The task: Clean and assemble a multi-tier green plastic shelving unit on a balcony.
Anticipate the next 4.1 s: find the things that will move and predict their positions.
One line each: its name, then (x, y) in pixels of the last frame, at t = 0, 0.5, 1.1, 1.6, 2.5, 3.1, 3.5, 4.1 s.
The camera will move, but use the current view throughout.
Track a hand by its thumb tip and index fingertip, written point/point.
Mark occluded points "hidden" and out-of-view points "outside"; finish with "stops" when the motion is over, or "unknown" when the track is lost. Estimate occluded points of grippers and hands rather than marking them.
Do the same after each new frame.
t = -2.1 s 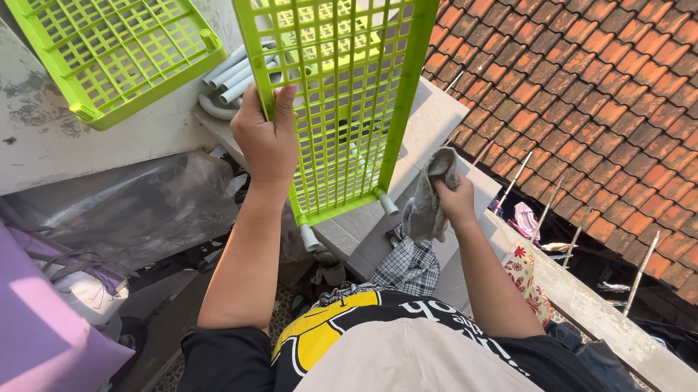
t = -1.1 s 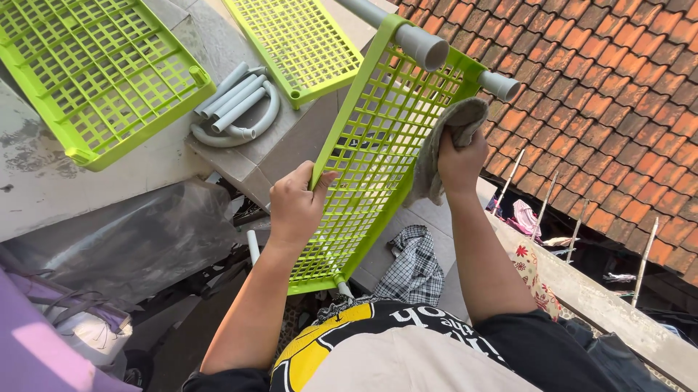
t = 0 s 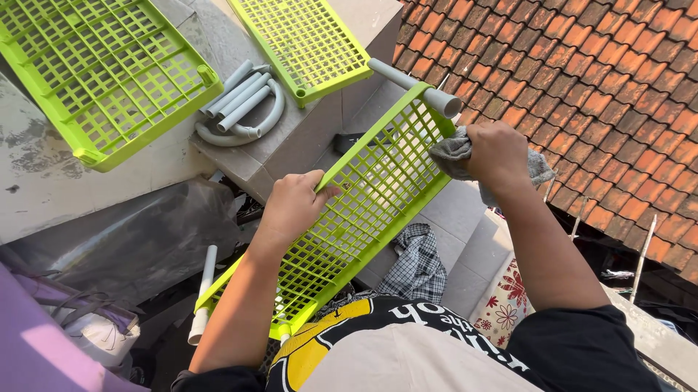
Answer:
green lattice shelf with gray tube legs: (347, 212) (355, 225) (350, 225) (348, 229) (336, 231) (355, 181) (371, 181) (429, 145)
gray cleaning rag: (464, 156) (458, 148) (442, 156) (444, 164) (438, 164) (518, 162) (408, 154) (479, 157)
left hand: (341, 188)/(321, 192) (351, 198)/(333, 200) (349, 199)/(329, 200) (348, 202)/(328, 204) (336, 200)/(315, 202) (333, 179)/(313, 188) (358, 195)/(352, 186) (353, 214)/(314, 183)
right hand: (466, 150)/(472, 143) (461, 140)/(466, 122) (455, 141)/(452, 119) (451, 159)/(454, 126) (449, 165)/(450, 131) (467, 149)/(482, 146) (415, 138)/(420, 131) (489, 137)/(489, 126)

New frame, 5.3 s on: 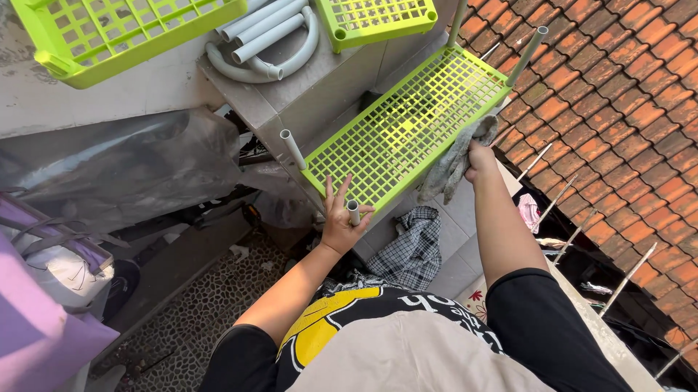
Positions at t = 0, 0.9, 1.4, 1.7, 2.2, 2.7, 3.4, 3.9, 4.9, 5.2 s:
gray cleaning rag: (458, 161) (424, 124) (453, 89) (482, 63) (479, 62) (410, 121) (404, 132) (411, 167) (473, 60) (466, 84)
left hand: (371, 216)/(371, 212) (361, 237)/(364, 189) (367, 231)/(363, 186) (366, 225)/(365, 179) (366, 220)/(364, 173) (353, 188)/(356, 157) (358, 196)/(352, 157) (357, 195)/(352, 161) (354, 191)/(354, 151) (354, 191)/(354, 153)
right hand: (468, 133)/(460, 131) (434, 142)/(427, 125) (459, 109)/(456, 93) (488, 79)/(491, 66) (474, 86)/(486, 75) (430, 129)/(422, 116) (374, 127)/(360, 115) (387, 176)/(375, 166) (478, 70)/(478, 58) (445, 76)/(442, 66)

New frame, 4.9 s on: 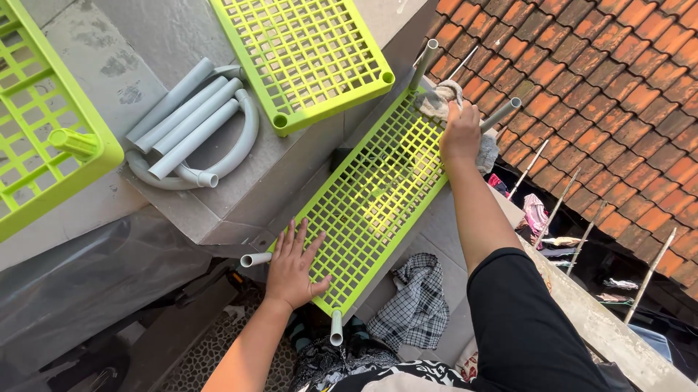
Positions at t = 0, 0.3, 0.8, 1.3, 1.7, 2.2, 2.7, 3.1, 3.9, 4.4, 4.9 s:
green lattice shelf with gray tube legs: (376, 191) (377, 195) (391, 177) (393, 179) (393, 183) (387, 179) (387, 181) (385, 183) (381, 192) (376, 188) (387, 195)
gray cleaning rag: (447, 107) (434, 140) (339, 233) (290, 280) (307, 280) (300, 321) (297, 287) (329, 315) (354, 175) (433, 96) (361, 200)
left hand: (328, 275)/(322, 230) (328, 273)/(323, 231) (328, 276)/(325, 238) (278, 241)/(270, 243) (276, 238)/(270, 246) (273, 238)/(268, 246) (268, 237)/(266, 245) (271, 233)/(266, 244) (269, 234)/(269, 243) (269, 229)/(268, 238) (273, 233)/(271, 240)
right hand: (453, 117)/(452, 104) (418, 127)/(413, 116) (335, 213)/(315, 198) (287, 251)/(272, 243) (319, 276)/(296, 273) (351, 296)/(332, 293) (298, 247)/(278, 234) (350, 299)/(332, 300) (372, 178)/(356, 160) (454, 115)/(456, 112) (385, 204)/(380, 193)

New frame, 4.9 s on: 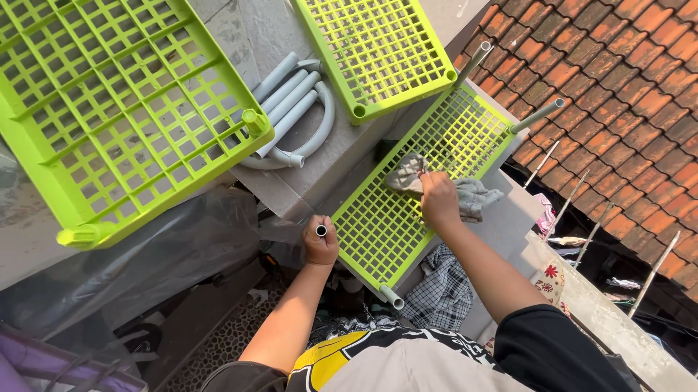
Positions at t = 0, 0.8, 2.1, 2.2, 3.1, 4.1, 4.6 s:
green lattice shelf with gray tube legs: (420, 183) (416, 194) (415, 206) stops
gray cleaning rag: (425, 183) (481, 254) hidden hidden (465, 303) hidden hidden
flat green lattice shelf panel: (373, 46) (373, 46) outside (364, 1) (511, 175) (517, 230) (472, 206)
left hand: (328, 218)/(326, 224) (326, 234)/(311, 220) (297, 257)/(283, 245) (298, 255)/(285, 243) (260, 236)/(285, 207) (347, 287)/(351, 269) (302, 272)/(304, 263)
right hand: (426, 189)/(422, 180) (479, 227)/(493, 220) (405, 68)/(424, 52) (416, 69)/(430, 55) outside (494, 305)/(456, 258) (484, 270)/(473, 231)

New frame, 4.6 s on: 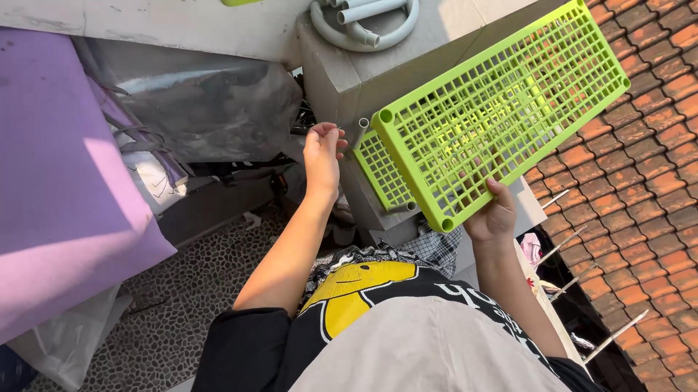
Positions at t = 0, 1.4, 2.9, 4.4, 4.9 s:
flat green lattice shelf panel: (502, 112) (488, 81) (478, 100) (474, 101) (472, 105)
left hand: (334, 131)/(337, 127) (364, 127)/(364, 114) (361, 112)/(371, 108) (347, 129)/(337, 119) (388, 181)/(396, 182)
right hand: (488, 182)/(489, 154) (463, 159)/(475, 133) (457, 160)/(466, 139) (496, 143)/(529, 132) (571, 118)/(583, 116)

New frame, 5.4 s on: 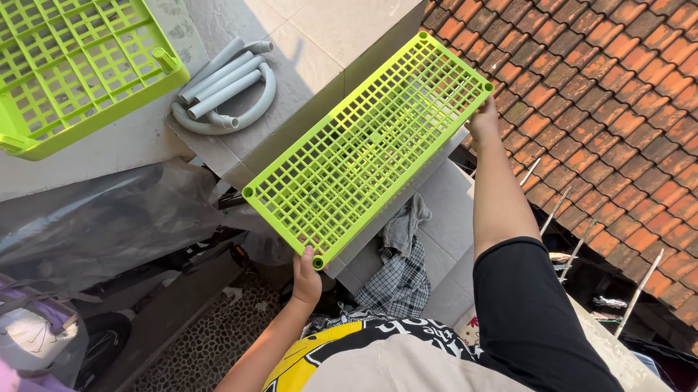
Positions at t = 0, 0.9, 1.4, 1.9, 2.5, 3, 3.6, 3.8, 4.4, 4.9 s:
green lattice shelf with gray tube legs: (382, 158) (448, 222) (410, 228) (367, 187) (344, 170) stops
flat green lattice shelf panel: (373, 147) (498, 162) (482, 183) (393, 131) (356, 134) (358, 127) (353, 134) (335, 139) (339, 143) (333, 139)
left hand: (308, 248)/(319, 240) (317, 113)/(324, 127) (360, 101)/(356, 90) (313, 185)/(341, 190) (263, 179)/(282, 182) (256, 183)/(279, 182) (259, 191)/(279, 193) (259, 191)/(273, 186) (254, 188)/(276, 191) (270, 179)/(257, 151)
right hand: (468, 107)/(476, 91) (663, 315)/(632, 264) (515, 347)/(525, 292) (316, 218)/(356, 199) (259, 268)/(273, 221) (262, 210)/(253, 184) (238, 196)/(245, 163) (269, 218)/(285, 176) (269, 230)/(285, 183) (283, 213)/(306, 174)

